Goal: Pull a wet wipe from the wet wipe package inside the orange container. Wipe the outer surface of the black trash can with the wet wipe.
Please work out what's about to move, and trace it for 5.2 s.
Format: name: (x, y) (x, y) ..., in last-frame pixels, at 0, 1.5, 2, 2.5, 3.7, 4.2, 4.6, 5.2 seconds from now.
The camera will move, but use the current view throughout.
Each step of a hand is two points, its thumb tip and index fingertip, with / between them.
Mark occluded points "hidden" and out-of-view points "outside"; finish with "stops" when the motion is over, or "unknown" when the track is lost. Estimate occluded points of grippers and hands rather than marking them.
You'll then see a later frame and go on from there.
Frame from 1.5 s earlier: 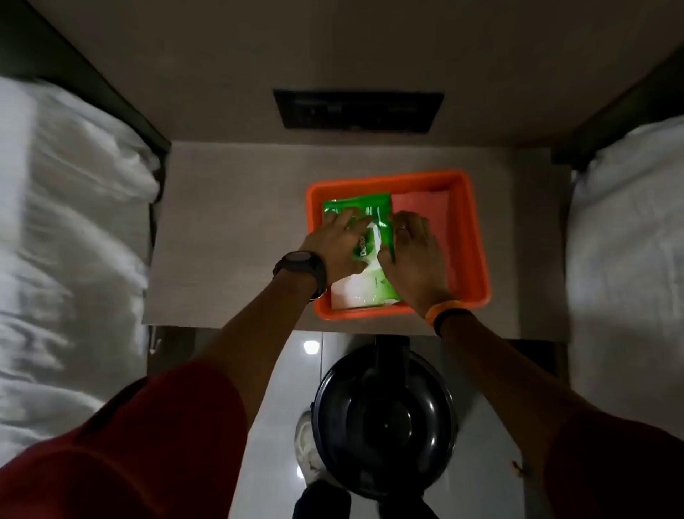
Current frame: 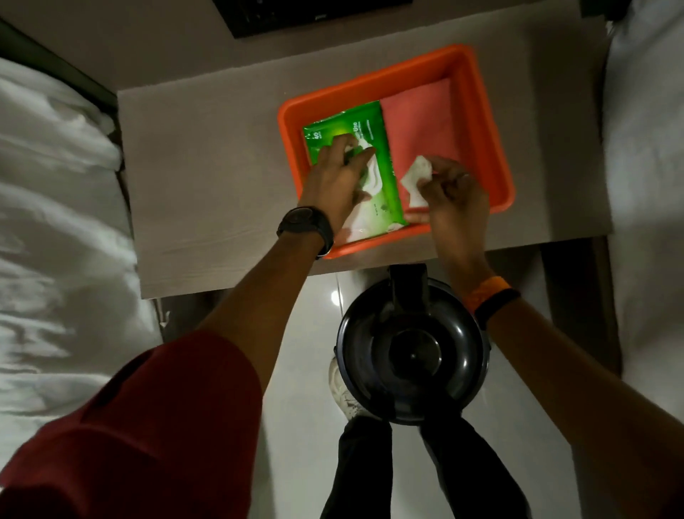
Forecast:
white wet wipe: (417, 180) (499, 391) (475, 394) (491, 360) (417, 363) (426, 373) (456, 354) (454, 383)
black pedal trash can: (411, 349) (420, 400) (421, 399) (412, 399) (384, 381) (402, 388) (419, 394) (422, 383)
left hand: (364, 194)/(366, 149) (423, 424)/(456, 365) (421, 432)/(449, 375) (414, 439)/(443, 383) (364, 440)/(399, 396) (409, 426)/(397, 382) (429, 380)/(402, 345) (451, 343)/(435, 331)
right hand: (427, 184)/(419, 169) (512, 399)/(519, 386) (481, 390)/(476, 383) (490, 377)/(488, 373) (414, 398)/(415, 363) (438, 400)/(425, 371) (461, 382)/(452, 355) (465, 397)/(454, 371)

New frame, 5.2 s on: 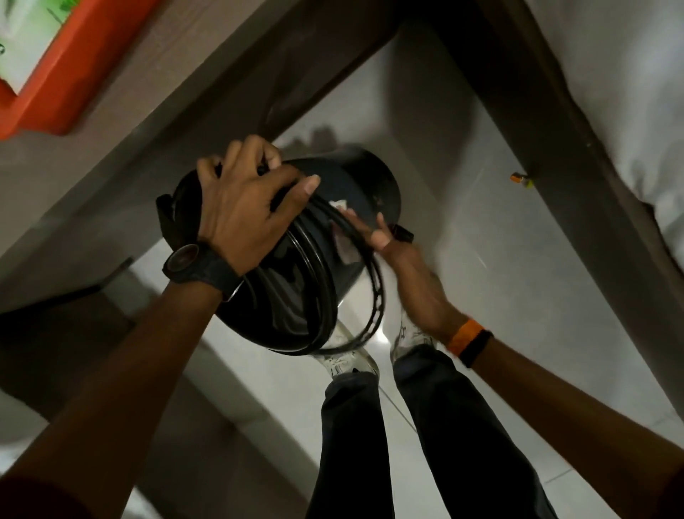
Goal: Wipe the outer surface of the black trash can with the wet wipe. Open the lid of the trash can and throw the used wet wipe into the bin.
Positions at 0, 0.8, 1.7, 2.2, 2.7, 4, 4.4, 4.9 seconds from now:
white wet wipe: (343, 225) hidden hidden hidden (421, 237) (399, 256) (436, 274) (439, 277)
black pedal trash can: (289, 246) (286, 235) (316, 184) (323, 183) (327, 199) (289, 210) (278, 231) (278, 231)
left hand: (307, 171)/(296, 175) (280, 106)/(268, 162) (400, 256)/(404, 188) (405, 205)/(395, 122) (391, 170)/(359, 97) (311, 305)/(361, 289) (335, 333)/(370, 334) (312, 450)/(329, 417)
right hand: (363, 232)/(340, 210) (386, 200)/(389, 186) (464, 197)/(416, 196) (453, 194)/(415, 191) (405, 253)/(420, 234) (400, 255)/(404, 245) (444, 262)/(447, 262) (453, 270)/(463, 263)

